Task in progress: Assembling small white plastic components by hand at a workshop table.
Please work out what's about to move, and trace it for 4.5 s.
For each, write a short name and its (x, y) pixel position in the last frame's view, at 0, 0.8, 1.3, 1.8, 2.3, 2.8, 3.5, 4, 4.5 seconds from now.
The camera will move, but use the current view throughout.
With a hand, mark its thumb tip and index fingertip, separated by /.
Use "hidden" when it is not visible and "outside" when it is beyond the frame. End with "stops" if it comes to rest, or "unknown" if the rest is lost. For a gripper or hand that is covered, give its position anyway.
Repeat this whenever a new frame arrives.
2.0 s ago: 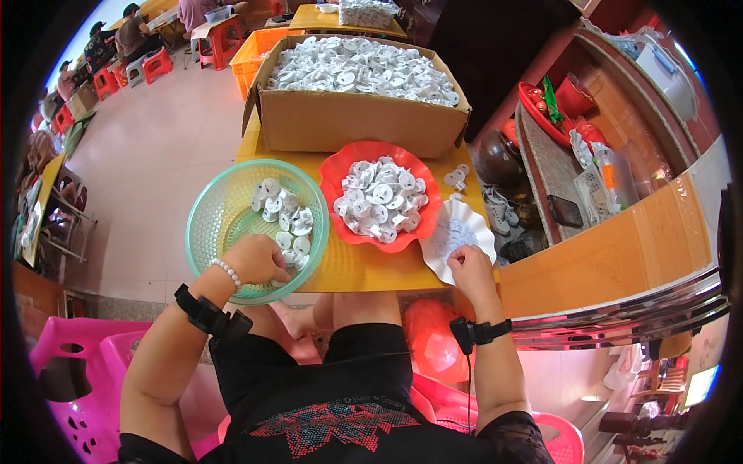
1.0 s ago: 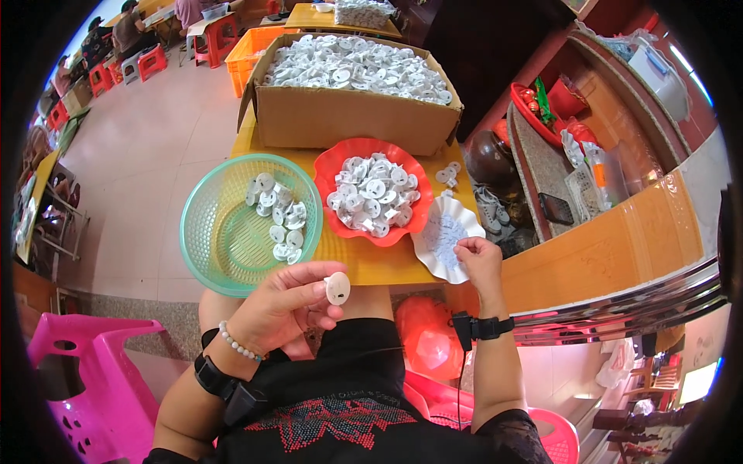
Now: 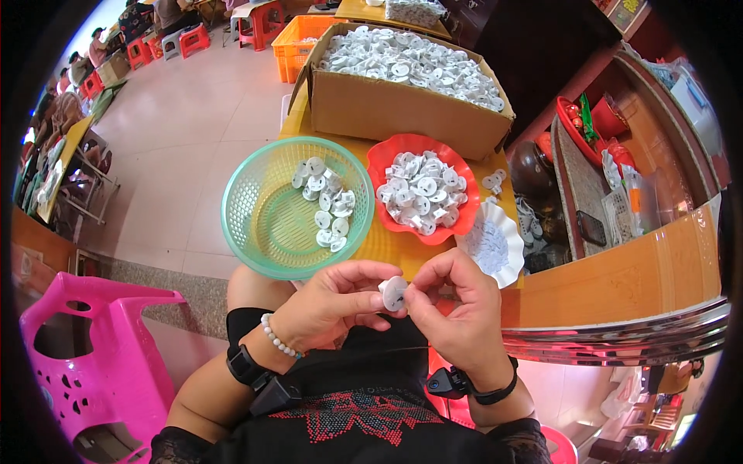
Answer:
white round plastic component: (394, 293) (395, 289) (397, 294) (396, 288) (393, 268) hidden hidden hidden hidden
left hand: (378, 296)/(397, 272) (386, 294)/(397, 271) (391, 299)/(401, 276) (390, 291)/(398, 268) (387, 274)/(392, 255) (399, 221)/(390, 187) (264, 241)/(278, 222) (287, 228)/(295, 218) (311, 225)/(313, 206)
right hand: (412, 290)/(422, 284) (416, 289)/(425, 283) (417, 289)/(423, 286) (415, 291)/(422, 284) (392, 291)/(405, 258) (425, 202)/(442, 183) (431, 291)/(418, 294) (391, 270)/(378, 274) (391, 294)/(379, 301)

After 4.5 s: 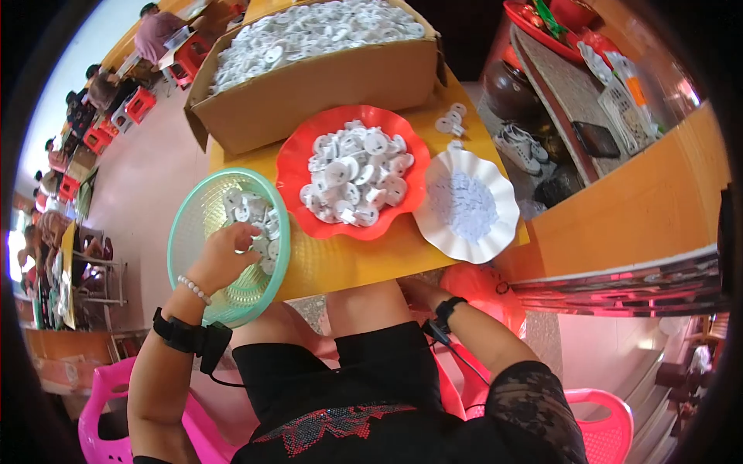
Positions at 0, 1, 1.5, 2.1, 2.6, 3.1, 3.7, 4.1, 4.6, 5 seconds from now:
white round plastic component: (244, 245) (227, 257) (259, 291) (246, 325) (274, 295) (297, 299) (303, 318) (299, 339) (303, 337) (300, 332)
left hand: (257, 257)/(256, 236) (224, 255)/(232, 242) (257, 313)/(258, 264) (251, 349)/(250, 295) (256, 307)/(277, 271) (278, 308)/(300, 274) (281, 324)/(306, 287) (290, 354)/(298, 317) (300, 354)/(302, 317) (293, 347)/(299, 312)
right hand: (393, 281)/(385, 290) (388, 310)/(386, 310) (400, 308)/(398, 308) (415, 328)/(418, 322) (475, 228)/(477, 222) (489, 218)/(486, 211) (395, 287)/(396, 264) (313, 340)/(314, 317) (308, 336)/(309, 321) (312, 339)/(322, 330)

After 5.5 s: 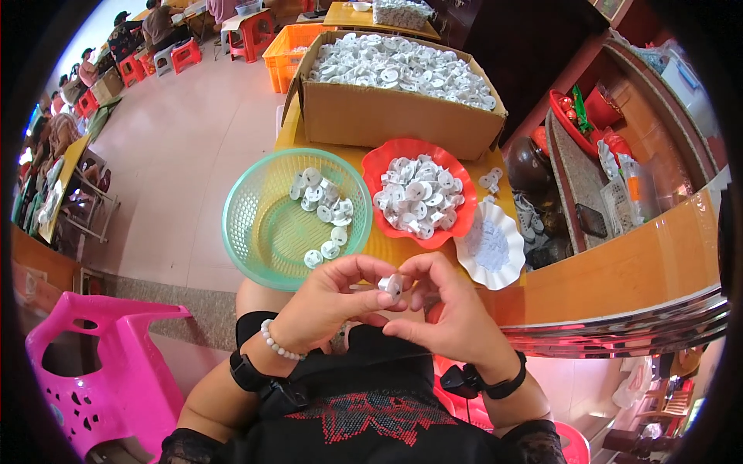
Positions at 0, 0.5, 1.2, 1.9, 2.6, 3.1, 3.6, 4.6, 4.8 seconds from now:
white round plastic component: (339, 235) (339, 235) (339, 235) (321, 225) (393, 278) (399, 287) (425, 284) (428, 288) (423, 284)
left hand: (390, 296)/(394, 274) (324, 235)/(328, 223) (327, 239)/(326, 230) (313, 219)/(317, 215) (380, 268)/(385, 263) (387, 288)/(395, 271) (417, 292)/(423, 272) (421, 300)/(425, 275) (419, 299)/(417, 272)
right hand: (394, 314)/(406, 282) (434, 222)/(438, 214) (405, 289)/(399, 300) (413, 299)/(405, 309) (498, 279)/(498, 275) (491, 255)/(493, 254) (497, 252)/(497, 246) (469, 269)/(459, 272) (455, 278)/(448, 268)

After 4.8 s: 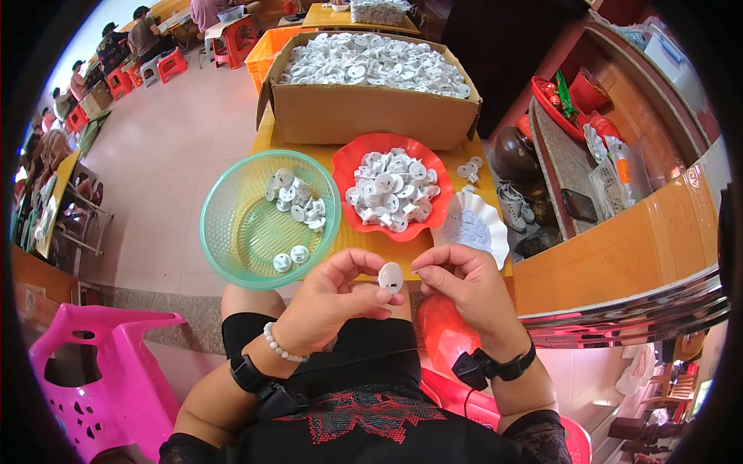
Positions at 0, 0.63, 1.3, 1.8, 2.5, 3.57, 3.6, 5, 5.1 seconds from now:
white round plastic component: (282, 262) (282, 262) (282, 262) (282, 262) (282, 262) (282, 262) (282, 262) (278, 255) (276, 240)
left hand: (384, 293)/(383, 265) (380, 290)/(373, 267) (379, 293)/(372, 268) (381, 291)/(374, 268) (384, 294)/(376, 272) (385, 291)/(382, 267) (384, 290)/(381, 267) (274, 252)/(278, 247) (272, 238)/(278, 230)
right hand: (423, 270)/(417, 260) (400, 272)/(403, 257) (394, 272)/(397, 260) (399, 273)/(403, 270) (399, 276)/(405, 275) (396, 270)/(399, 265) (397, 269)/(397, 265) (473, 244)/(476, 243) (476, 244)/(479, 243)

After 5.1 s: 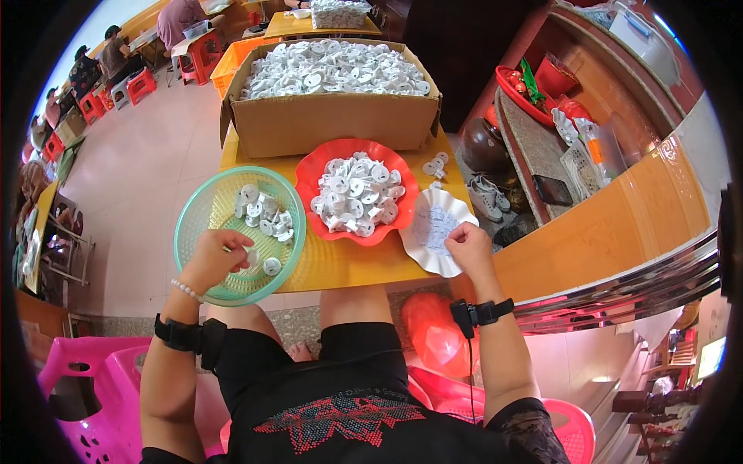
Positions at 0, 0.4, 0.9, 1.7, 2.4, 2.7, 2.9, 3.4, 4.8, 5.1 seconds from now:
white round plastic component: (248, 256) (282, 249) (332, 289) (334, 299) (339, 297) (338, 294) (339, 295) (345, 253) hidden hidden
white round plastic component: (272, 267) (272, 267) (272, 267) (272, 267) (272, 267) (272, 267) (272, 267) hidden hidden (283, 243)
left hand: (244, 255)/(250, 246) (263, 256)/(276, 233) (315, 286)/(332, 269) (325, 289)/(341, 280) (333, 288)/(346, 283) (330, 286)/(343, 280) (332, 287)/(345, 281) (316, 269)/(319, 251) (269, 246)/(271, 229) (268, 241)/(287, 228)
right hand: (450, 240)/(452, 238) (452, 231)/(448, 226) (364, 288)/(363, 277) (357, 294)/(357, 286) (359, 296)/(363, 292) (364, 295)/(368, 288) (360, 292)/(363, 287) (352, 272)/(350, 236) (451, 235)/(454, 231) (441, 235)/(447, 234)

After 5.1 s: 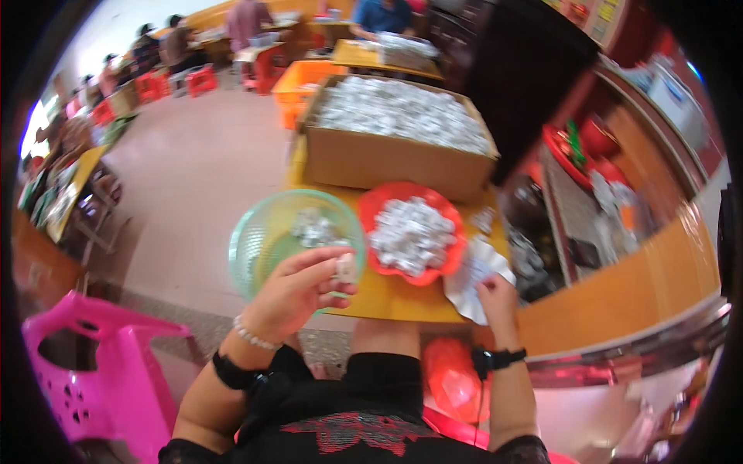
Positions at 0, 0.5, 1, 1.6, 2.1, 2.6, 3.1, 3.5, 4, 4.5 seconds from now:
white round plastic component: (346, 268) (391, 309) (395, 318) (396, 318) (407, 320) (407, 327) (409, 328) (410, 325) (409, 322) (404, 314)
left hand: (336, 264)/(353, 256) (373, 303)/(394, 292) (378, 306)/(404, 305) (379, 310)/(403, 301) (389, 315)/(410, 308) (392, 323)/(411, 317) (399, 325)/(413, 319) (396, 321)/(413, 314) (398, 319)/(412, 311) (389, 310)/(399, 299)
right hand: (479, 285)/(485, 285) (486, 288)/(488, 287) (486, 289)/(489, 287) (492, 284)/(490, 280) (428, 331)/(435, 322) (426, 330)/(430, 326) (424, 332)/(429, 329) (428, 330)/(432, 326) (424, 325)/(426, 320) (402, 327)/(409, 302)

